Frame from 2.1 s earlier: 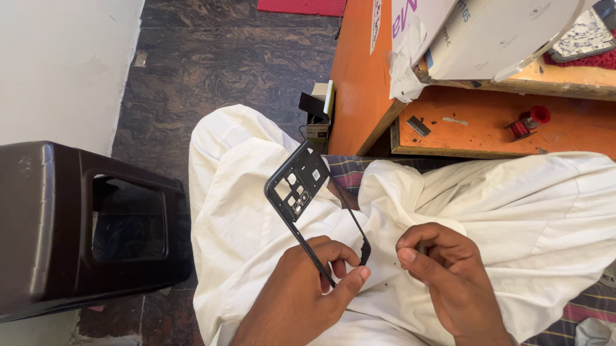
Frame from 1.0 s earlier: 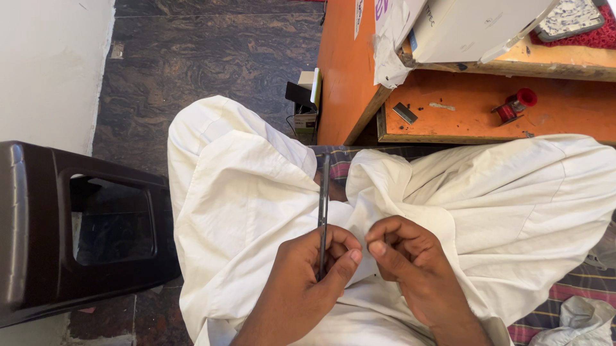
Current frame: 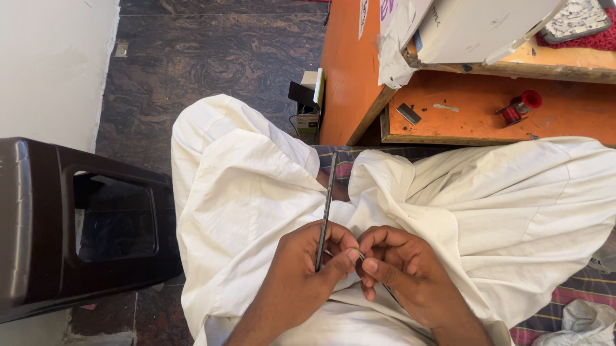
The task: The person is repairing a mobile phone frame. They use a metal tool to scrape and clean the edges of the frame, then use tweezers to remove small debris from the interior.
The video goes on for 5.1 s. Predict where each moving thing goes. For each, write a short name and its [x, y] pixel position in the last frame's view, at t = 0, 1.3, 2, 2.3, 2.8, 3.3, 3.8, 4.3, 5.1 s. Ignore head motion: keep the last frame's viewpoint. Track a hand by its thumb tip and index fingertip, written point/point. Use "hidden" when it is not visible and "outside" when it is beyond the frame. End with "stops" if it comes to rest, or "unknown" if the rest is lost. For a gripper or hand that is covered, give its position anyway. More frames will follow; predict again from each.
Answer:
black phone frame: [326, 213] [337, 212] [332, 207] [304, 213] [336, 220] [344, 256] [337, 276] [344, 283] [360, 284]
metal tweezers: [377, 275] [376, 262] [381, 270] [381, 271] hidden hidden hidden [414, 242] [434, 254]
left hand: [355, 255]/[352, 255] [360, 250]/[361, 251] [349, 236]/[352, 240] [321, 217]/[328, 235] [293, 216]/[296, 260] [321, 227]/[329, 241] [346, 230]/[357, 206] [358, 248]/[367, 219] [379, 265]/[387, 231]
right hand: [367, 263]/[362, 256] [370, 263]/[369, 246] [366, 256]/[367, 252] [367, 256]/[367, 252] [375, 247]/[362, 239] [387, 247]/[378, 266] [382, 264]/[377, 264] [395, 238]/[396, 220] [413, 247]/[417, 228]

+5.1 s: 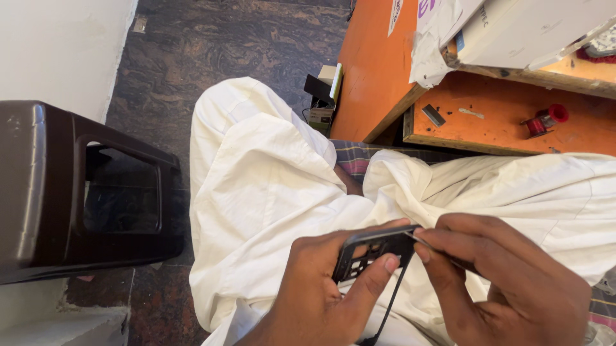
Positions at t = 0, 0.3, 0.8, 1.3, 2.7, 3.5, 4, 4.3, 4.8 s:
black phone frame: [371, 279] [378, 278] [381, 278] [378, 283] [337, 228] [303, 228] [342, 178] [325, 167] [312, 156]
metal tweezers: [448, 257] [451, 259] [457, 268] [474, 259] [438, 278] [406, 311] [427, 303] [394, 299] [409, 275]
left hand: [392, 263]/[403, 230] [400, 268]/[411, 231] [401, 284]/[411, 255] [400, 272]/[412, 239] [263, 186]/[266, 160] [354, 267]/[387, 207] [285, 281]/[405, 243] [395, 271]/[399, 231] [360, 246]/[377, 225]
right hand: [426, 248]/[433, 229] [433, 247]/[443, 230] [433, 260]/[438, 241] [447, 249]/[447, 234] [427, 263]/[414, 256] [416, 280]/[401, 267] [446, 268]/[427, 265] [394, 262]/[385, 253] [406, 257]/[392, 234]

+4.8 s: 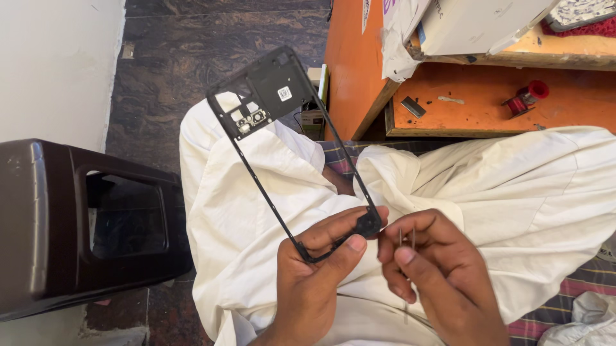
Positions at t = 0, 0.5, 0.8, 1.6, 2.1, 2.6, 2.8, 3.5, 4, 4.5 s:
black phone frame: [298, 161] [296, 160] [285, 173] [270, 211] [259, 222] [281, 209] [279, 211] [272, 212] [268, 219] [246, 241]
metal tweezers: [407, 267] [423, 287] [422, 287] [418, 275] [422, 290] [424, 282] [426, 282] [426, 284] [419, 285] [427, 304]
left hand: [355, 244]/[370, 222] [363, 252]/[378, 233] [363, 254]/[367, 226] [378, 269]/[377, 256] [383, 287]/[380, 276] [387, 284]/[387, 276] [389, 283]/[386, 270] [382, 279]/[383, 261] [385, 284]/[383, 268] [387, 294]/[382, 279]
right hand: [402, 250]/[387, 229] [399, 259]/[393, 241] [402, 259]/[397, 243] [407, 278]/[410, 267] [409, 288]/[413, 284] [408, 279]/[418, 274] [417, 283]/[418, 272] [417, 287]/[416, 272] [409, 283]/[408, 268] [399, 280]/[406, 271]

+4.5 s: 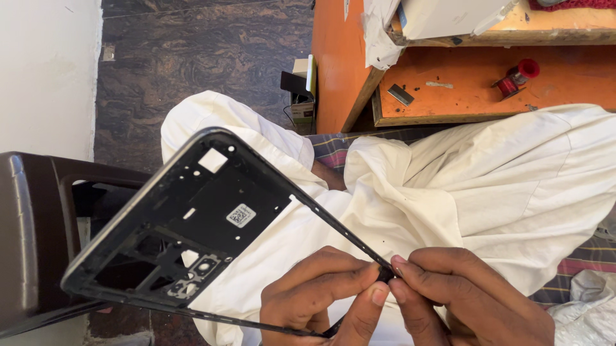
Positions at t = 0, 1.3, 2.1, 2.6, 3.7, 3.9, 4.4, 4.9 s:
black phone frame: [236, 245] [226, 280] [219, 271] [211, 268] [209, 307] [210, 310] [202, 288] [196, 276]
right hand: [394, 273]/[402, 264] [410, 283]/[412, 254] [403, 271]/[408, 259] [398, 283]/[408, 267] [404, 281]/[412, 264] [403, 278]/[411, 261] [395, 278]/[403, 264] [389, 272]/[396, 262]

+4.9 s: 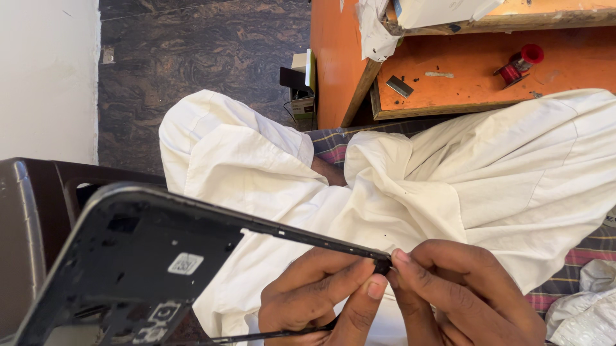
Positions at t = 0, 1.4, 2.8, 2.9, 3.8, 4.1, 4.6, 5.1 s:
black phone frame: [197, 277] [209, 283] [244, 225] [241, 223] [228, 305] [221, 284] [219, 249] [218, 243]
metal tweezers: [424, 293] [421, 276] [421, 292] [425, 295] [411, 281] [402, 274] [396, 262] [415, 258]
left hand: [378, 284]/[373, 266] [377, 284]/[367, 267] [374, 287]/[372, 272] [374, 291]/[373, 272] [383, 288]/[374, 272] [372, 280]/[364, 262] [364, 266]/[356, 248] [364, 263]/[357, 246]
right hand: [392, 267]/[399, 257] [406, 278]/[404, 258] [391, 277]/[402, 266] [397, 281]/[405, 265] [403, 285]/[407, 278] [385, 271]/[389, 257] [383, 263]/[385, 250] [416, 263]/[397, 234]

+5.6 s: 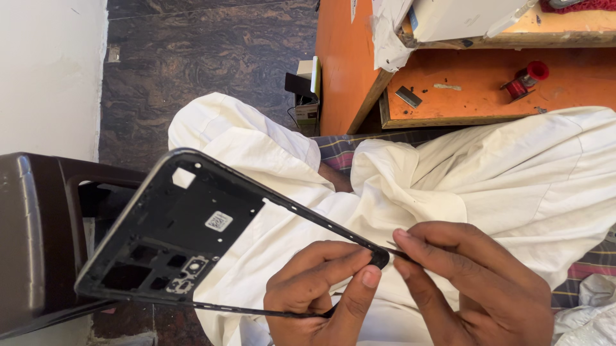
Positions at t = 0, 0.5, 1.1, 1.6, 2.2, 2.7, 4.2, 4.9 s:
black phone frame: [226, 245] [252, 269] [248, 263] [233, 276] [223, 302] [264, 323] [209, 270] [212, 261]
metal tweezers: [414, 261] [426, 293] [436, 308] [422, 310] [422, 314] [416, 309] [426, 311] [428, 308]
left hand: [371, 269]/[366, 251] [395, 303]/[390, 282] [389, 301]/[382, 278] [382, 306]/[375, 286] [385, 309]/[376, 286] [379, 299]/[366, 284] [383, 309]/[376, 286] [381, 306]/[373, 282]
right hand: [401, 264]/[403, 236] [414, 291]/[414, 270] [404, 296]/[418, 288] [402, 307]/[410, 298] [403, 303]/[411, 300] [398, 309]/[404, 301] [404, 303]/[424, 300] [404, 297]/[427, 295]

